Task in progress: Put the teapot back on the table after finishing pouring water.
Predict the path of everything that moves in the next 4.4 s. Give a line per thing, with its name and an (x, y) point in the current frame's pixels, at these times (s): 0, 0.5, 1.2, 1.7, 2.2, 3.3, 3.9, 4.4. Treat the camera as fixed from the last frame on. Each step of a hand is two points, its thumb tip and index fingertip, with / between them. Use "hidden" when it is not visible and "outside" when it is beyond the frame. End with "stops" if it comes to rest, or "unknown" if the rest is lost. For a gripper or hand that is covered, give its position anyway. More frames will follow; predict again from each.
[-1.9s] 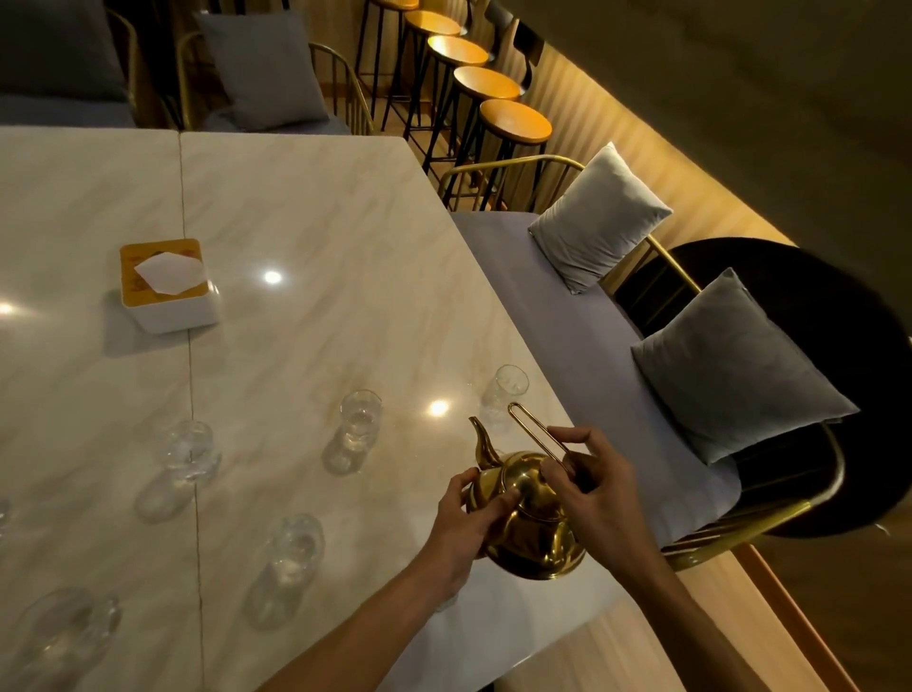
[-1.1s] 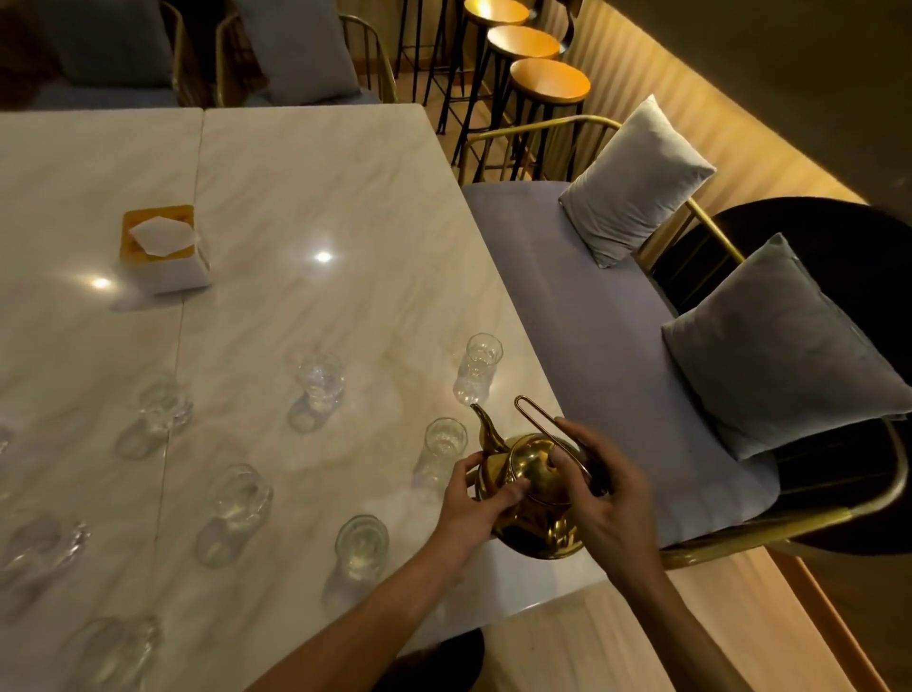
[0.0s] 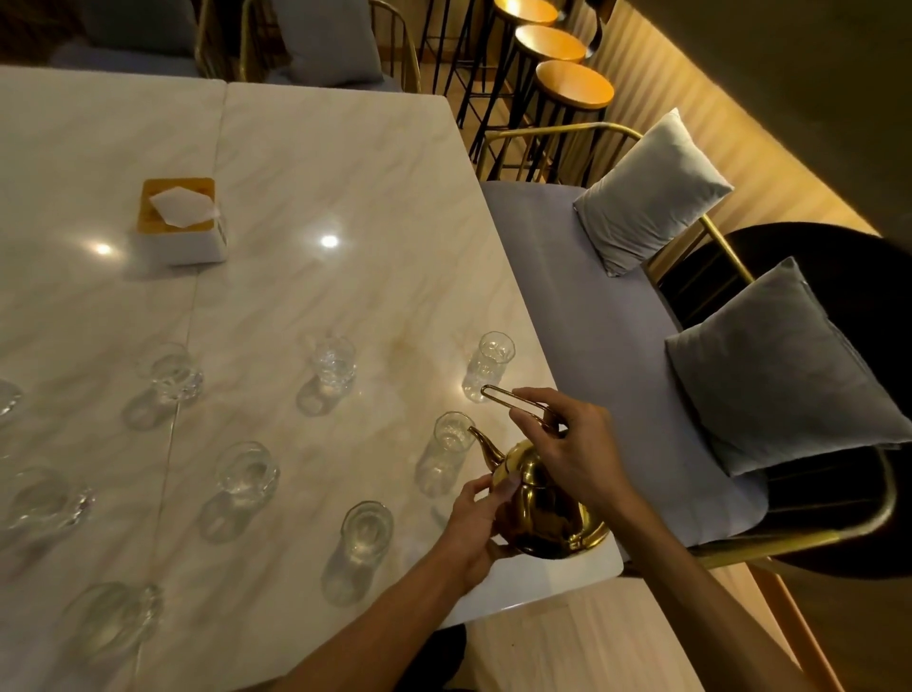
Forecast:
gold metal teapot: (546, 498) (542, 497) (543, 490) (550, 482) (552, 477) (547, 475) (544, 479) (533, 502)
left hand: (522, 475)/(505, 475) (513, 472)/(517, 480) (513, 464)/(520, 480) (516, 456)/(526, 473) (521, 454)/(531, 467) (516, 448)/(527, 466) (508, 454)/(522, 471) (516, 477)/(506, 482)
right hand: (515, 409)/(515, 387) (495, 397)/(495, 377) (486, 387)/(489, 371) (486, 380)/(487, 365) (485, 378)/(483, 364) (472, 377)/(473, 363) (472, 383)/(474, 368) (501, 413)/(503, 395)

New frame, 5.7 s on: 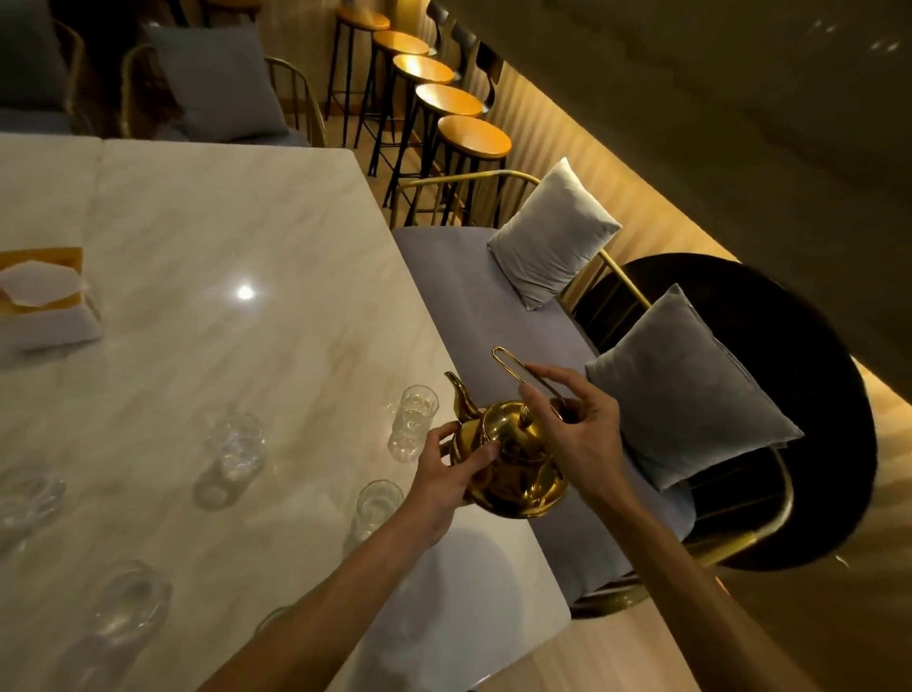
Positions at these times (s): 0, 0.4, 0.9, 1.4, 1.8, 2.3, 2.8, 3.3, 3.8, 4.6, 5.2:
gold metal teapot: (512, 455) (515, 426) (518, 411) (515, 400) (511, 399) (507, 394) (504, 394) (504, 394) (502, 393) (496, 391) (496, 398)
left hand: (496, 445)/(464, 421) (501, 415)/(471, 414) (493, 408)/(477, 416) (486, 398)/(485, 410) (481, 396)/(489, 405) (478, 391)/(490, 400) (473, 394)/(487, 403) stops
right hand: (527, 386)/(527, 364) (503, 354)/(496, 337) (478, 344)/(470, 335) (454, 339)/(448, 335) (442, 340)/(438, 337) (432, 339)/(429, 337) (422, 341)/(420, 338) (420, 341)/(419, 339) stops

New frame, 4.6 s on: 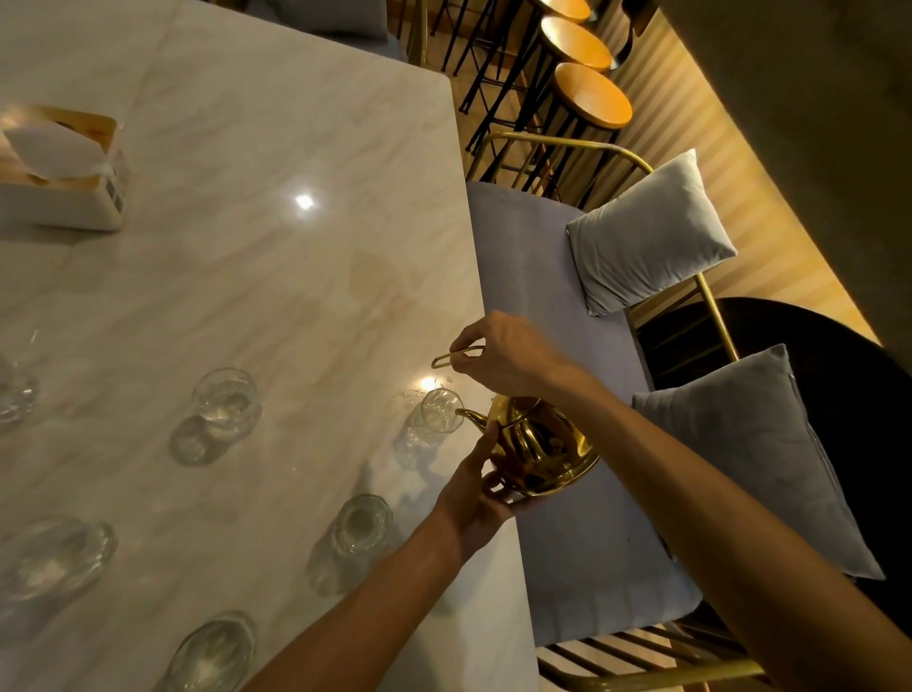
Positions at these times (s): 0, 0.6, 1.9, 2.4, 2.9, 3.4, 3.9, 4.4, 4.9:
gold metal teapot: (539, 444) (536, 453) (524, 481) (453, 500) (303, 583) outside hidden hidden hidden
left hand: (504, 430)/(516, 440) (500, 437)/(514, 444) (512, 468)/(479, 432) (438, 482)/(414, 415) (278, 589)/(272, 444) outside unknown
right hand: (450, 354)/(450, 344) (456, 357)/(456, 350) (552, 408)/(545, 426) (529, 421)/(505, 453) (388, 512)/(372, 539) outside unknown

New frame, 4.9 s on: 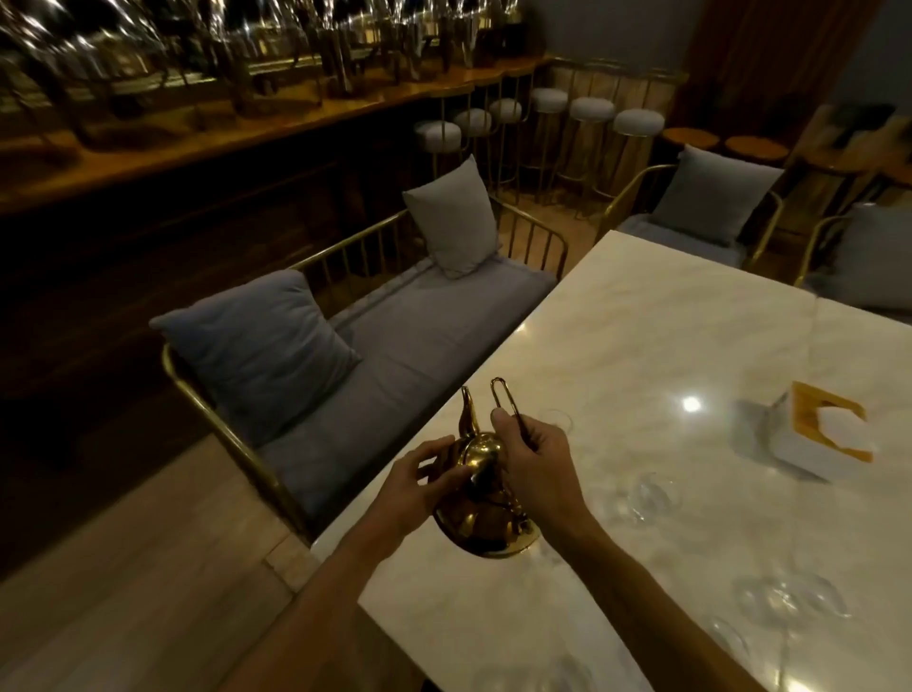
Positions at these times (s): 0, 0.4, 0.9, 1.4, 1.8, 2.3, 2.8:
gold metal teapot: (484, 492) (449, 446) (434, 447) (435, 459) (436, 462) (438, 468) (437, 475)
left hand: (473, 465)/(463, 436) (446, 425)/(446, 414) (449, 445)/(456, 429) (442, 457)/(463, 451) (441, 471)/(459, 455) stops
right hand: (498, 408)/(490, 446) (469, 382)/(452, 402) (463, 405)/(443, 416) (460, 437)/(452, 435) (452, 440)/(442, 435) (458, 450)/(458, 449) (451, 445)/(452, 455)

